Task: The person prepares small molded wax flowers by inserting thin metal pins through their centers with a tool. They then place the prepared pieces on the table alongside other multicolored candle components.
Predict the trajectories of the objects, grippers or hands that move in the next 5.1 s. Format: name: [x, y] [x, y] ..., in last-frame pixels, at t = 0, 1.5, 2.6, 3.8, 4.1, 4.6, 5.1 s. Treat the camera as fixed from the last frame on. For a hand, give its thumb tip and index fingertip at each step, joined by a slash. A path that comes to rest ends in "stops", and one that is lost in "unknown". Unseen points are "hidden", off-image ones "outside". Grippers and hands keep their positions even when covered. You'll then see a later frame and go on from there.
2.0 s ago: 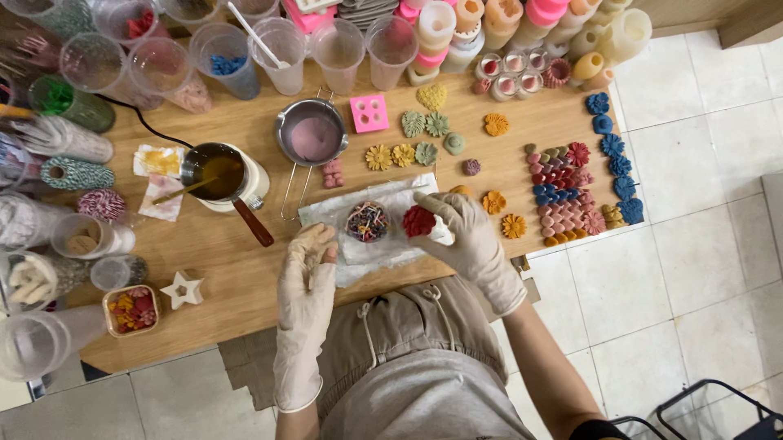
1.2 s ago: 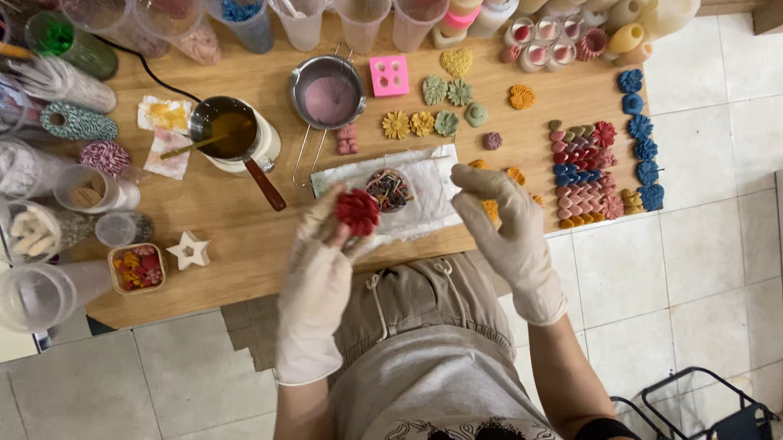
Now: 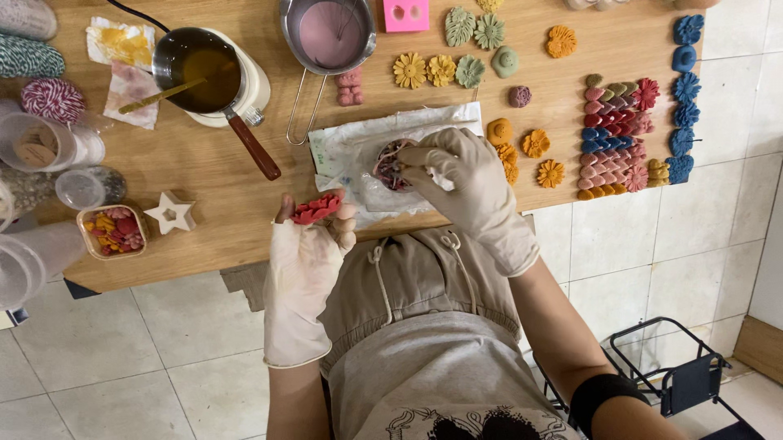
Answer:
red wax flower: [317, 209] [325, 209] [473, 165] [462, 156] stops
left hand: [284, 195]/[332, 194] [303, 203]/[333, 198] [477, 172]/[489, 139] [442, 253]/[447, 245] [436, 261]/[439, 256] [428, 258]/[433, 245] [495, 278]/[496, 254]
right hand: [403, 182]/[403, 155] [409, 173]/[411, 163] [536, 179]/[547, 171] [499, 277]/[494, 247] [478, 286]/[476, 257] [474, 274]/[472, 247] [549, 222]/[536, 219]

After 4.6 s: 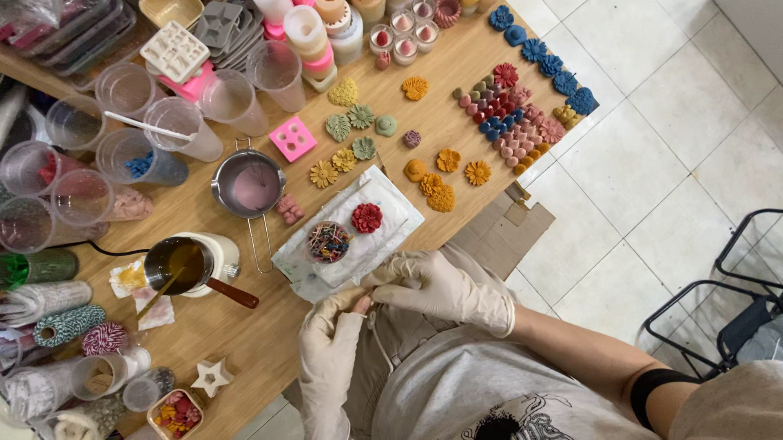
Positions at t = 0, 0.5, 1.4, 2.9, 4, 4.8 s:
orange wax daisy: [477, 174] [477, 174] hidden [392, 322] [384, 320] [386, 312]
left hand: [359, 305]/[359, 293] [431, 292]/[426, 272] [474, 180]/[481, 164] [428, 365]/[358, 262] [436, 352]/[352, 276] [443, 343]/[357, 271]
right hand: [384, 299]/[374, 280] [466, 222]/[459, 225] [539, 201]/[531, 193] [438, 290]/[441, 288] [432, 281]/[430, 281] [423, 279]/[427, 280]

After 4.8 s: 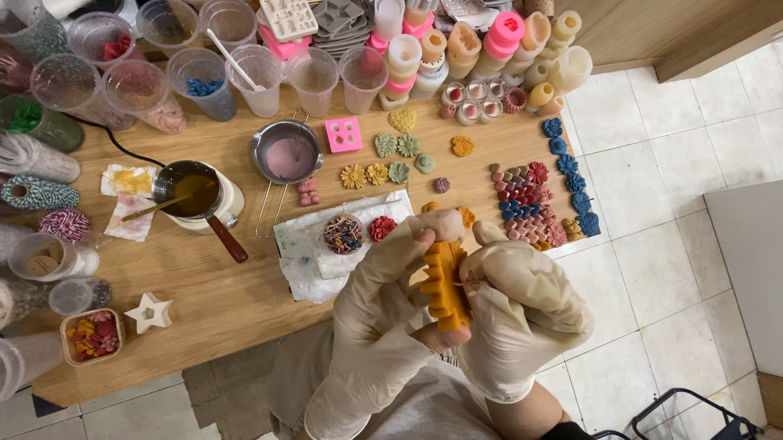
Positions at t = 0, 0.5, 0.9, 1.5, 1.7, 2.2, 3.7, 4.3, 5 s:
orange wax daisy: [443, 286] [455, 270] [446, 242] [477, 219] [488, 232] hidden [483, 240] stops
orange hat-shaped wax piece: [431, 208] [431, 208] [431, 208] [431, 208] [431, 208] [431, 208] hidden [512, 193] [487, 287]
left hand: [469, 344]/[424, 244] [485, 312]/[424, 229] [475, 271]/[420, 210] [486, 249]/[455, 183] [498, 257]/[469, 196] [479, 251]/[487, 238] [420, 205]/[417, 200] [502, 202]/[493, 175] [509, 351]/[482, 238]
right hand: [477, 275]/[480, 277] [480, 245]/[477, 231] [454, 232]/[423, 209] [467, 229]/[453, 216] [506, 247]/[499, 237] [545, 273]/[540, 269] [527, 272]/[523, 265] [603, 210]/[601, 201] [504, 284]/[526, 296]

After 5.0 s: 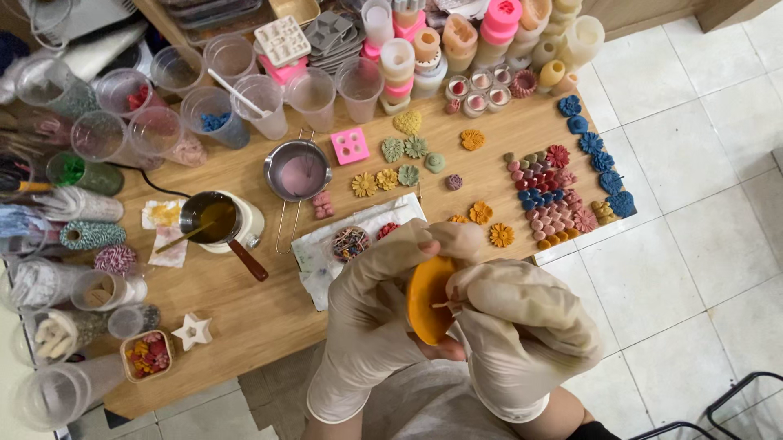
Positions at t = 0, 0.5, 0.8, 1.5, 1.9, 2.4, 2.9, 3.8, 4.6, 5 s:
orange hat-shaped wax piece: [429, 299] [406, 304] [403, 301] [405, 302] [402, 298] [402, 302] [404, 300] [414, 308] [426, 306] [437, 314]
short wick pin with metal base: [444, 304] [429, 304] [432, 301] [437, 299] [434, 299] [430, 298] [425, 298] hidden hidden hidden
left hand: [457, 357]/[432, 251] [448, 362]/[421, 254] [448, 356]/[418, 252] [451, 352]/[419, 256] [456, 345]/[419, 242] [450, 358]/[415, 250] [453, 354]/[408, 256] [447, 385]/[410, 267] [454, 386]/[416, 273] [462, 393]/[428, 286]
right hand: [459, 292]/[475, 303] [446, 287]/[459, 301] [448, 284]/[457, 305] [446, 285]/[462, 306] [446, 279]/[465, 298] [437, 302]/[452, 283] [428, 296]/[447, 280] [459, 331]/[432, 316] [469, 366]/[445, 343] [473, 374]/[450, 347]

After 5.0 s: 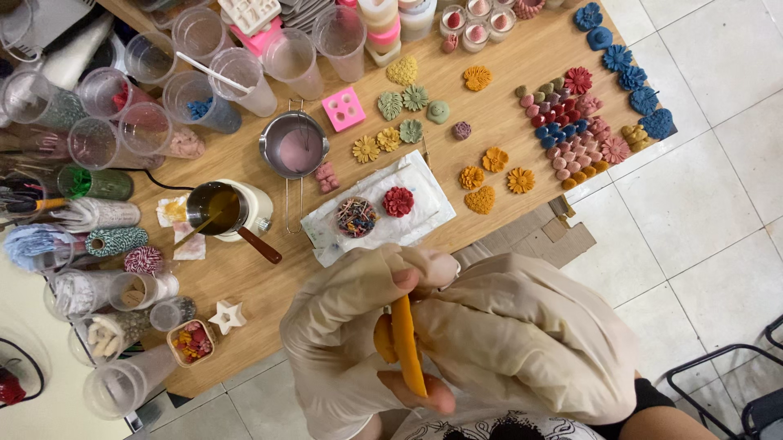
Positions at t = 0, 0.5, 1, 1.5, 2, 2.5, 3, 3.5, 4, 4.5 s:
orange hat-shaped wax piece: [403, 343] [398, 342] [401, 351] [404, 366] [405, 370] [414, 355] [368, 273] [280, 285] [312, 277] [320, 283]
wooden-handled awl: [427, 155] [427, 155] [427, 155] [427, 155] [427, 155] [427, 155] [427, 155] [427, 155] [425, 154] [462, 178]
short wick pin with metal base: hidden hidden hidden hidden hidden hidden hidden [280, 287] [316, 276] [330, 288]
left hand: [454, 415]/[408, 291] [443, 413]/[404, 284] [440, 423]/[401, 287] outside/[408, 312] outside/[414, 324] [467, 428]/[415, 303] [412, 295]/[341, 248] [260, 279]/[271, 243] [338, 291]/[295, 242] [339, 299]/[306, 256]
right hand: [478, 371]/[452, 341] [482, 377]/[458, 344] [472, 380]/[453, 342] [474, 398]/[459, 354] [472, 397]/[462, 356] [459, 341]/[452, 308] [469, 212]/[462, 181] [476, 165]/[472, 159] [422, 161]/[439, 164] [483, 165]/[471, 142]

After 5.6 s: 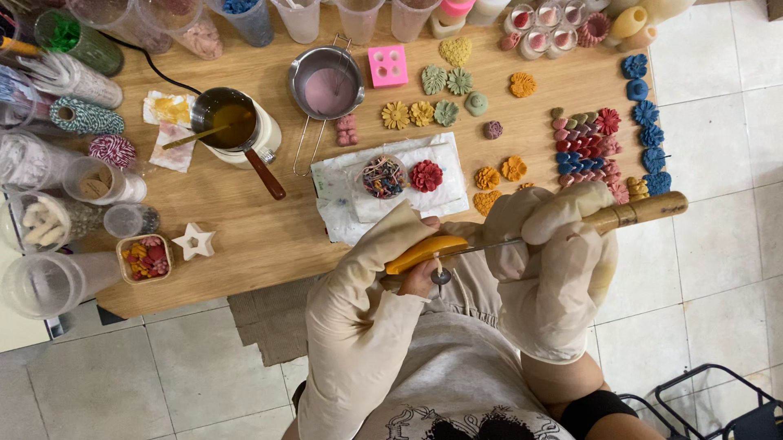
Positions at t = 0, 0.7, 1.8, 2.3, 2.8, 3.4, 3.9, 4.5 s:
wooden-handled awl: [593, 222] [589, 216] [574, 224] [575, 229] [573, 253] [576, 317] [586, 314] [590, 326]
right hand: [581, 229]/[541, 252] [589, 233]/[544, 241] [583, 252]/[545, 245] [610, 255]/[560, 249] [594, 266]/[566, 260] [482, 261]/[506, 291] [522, 279]/[564, 313] [496, 276]/[535, 307]

